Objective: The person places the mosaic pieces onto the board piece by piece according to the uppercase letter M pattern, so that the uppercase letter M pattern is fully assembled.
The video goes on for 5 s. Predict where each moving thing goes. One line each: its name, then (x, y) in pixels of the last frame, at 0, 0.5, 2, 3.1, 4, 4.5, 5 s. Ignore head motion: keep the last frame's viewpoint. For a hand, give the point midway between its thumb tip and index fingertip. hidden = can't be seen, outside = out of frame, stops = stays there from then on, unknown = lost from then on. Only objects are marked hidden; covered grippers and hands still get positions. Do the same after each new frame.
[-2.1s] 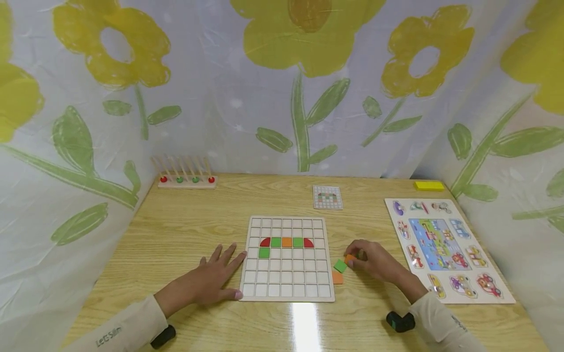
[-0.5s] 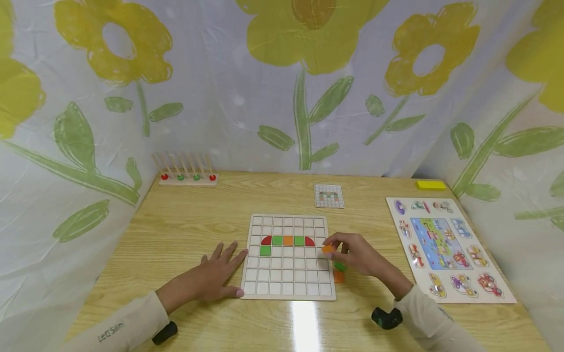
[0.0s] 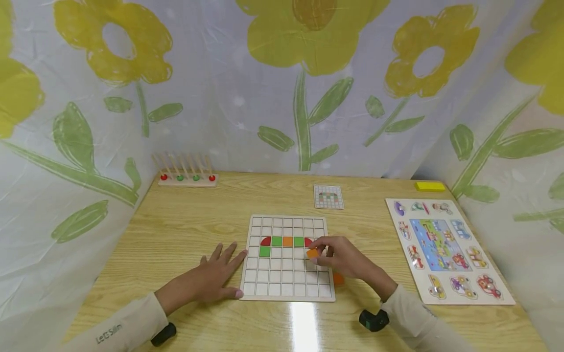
orange square mosaic tile: (313, 254) (297, 259) (269, 262) (263, 263) stops
right hand: (303, 254) (290, 258) (264, 261) (258, 263) (277, 254) (312, 244) (342, 245)

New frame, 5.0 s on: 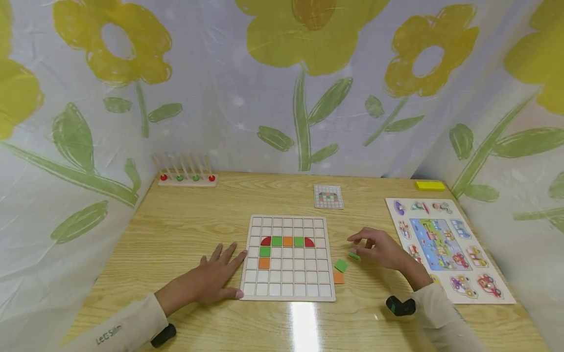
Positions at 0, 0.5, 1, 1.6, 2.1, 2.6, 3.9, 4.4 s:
green square mosaic tile: (353, 252) (354, 252) (355, 251) (356, 250) (355, 248) (340, 252) (309, 254) (300, 253)
right hand: (342, 244) (344, 248) (344, 250) (343, 251) (343, 248) (328, 251) (301, 254) (292, 253)

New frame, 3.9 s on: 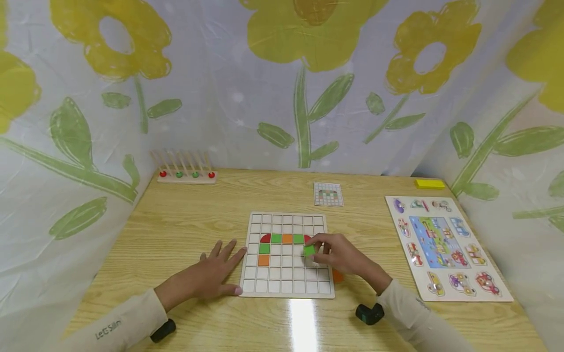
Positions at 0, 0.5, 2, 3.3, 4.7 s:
green square mosaic tile: (309, 251) (300, 250) (288, 248) stops
right hand: (301, 251) (292, 250) (281, 247) (281, 249) (316, 247)

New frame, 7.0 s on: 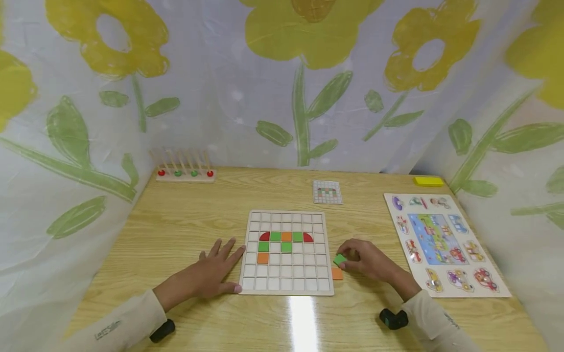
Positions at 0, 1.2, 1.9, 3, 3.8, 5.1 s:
green square mosaic tile: (339, 259) (336, 250) (328, 248) (321, 249) (319, 248) (309, 248)
right hand: (331, 259) (326, 250) (320, 247) (314, 248) (312, 247) (301, 247)

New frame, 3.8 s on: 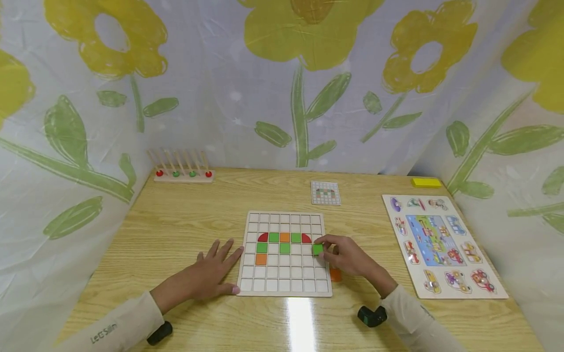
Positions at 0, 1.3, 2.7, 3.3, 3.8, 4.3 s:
right hand: (310, 248) (299, 248) (307, 249) (321, 259) (324, 266) (325, 268)

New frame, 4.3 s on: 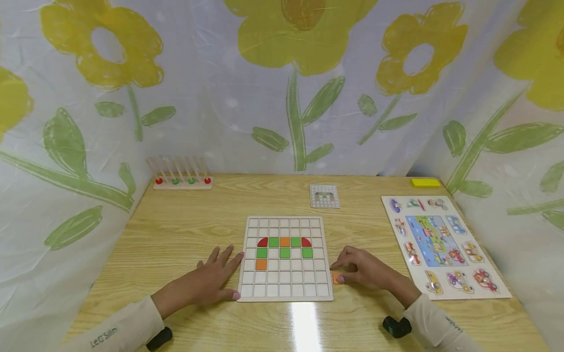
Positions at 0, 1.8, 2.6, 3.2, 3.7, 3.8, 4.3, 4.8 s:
orange square mosaic tile: (337, 278) (338, 266) (325, 262) (318, 261) (314, 261) (313, 261) (310, 262) (308, 264)
right hand: (325, 272) (325, 267) (317, 260) (311, 259) (307, 261) (307, 261) (303, 262) (301, 264)

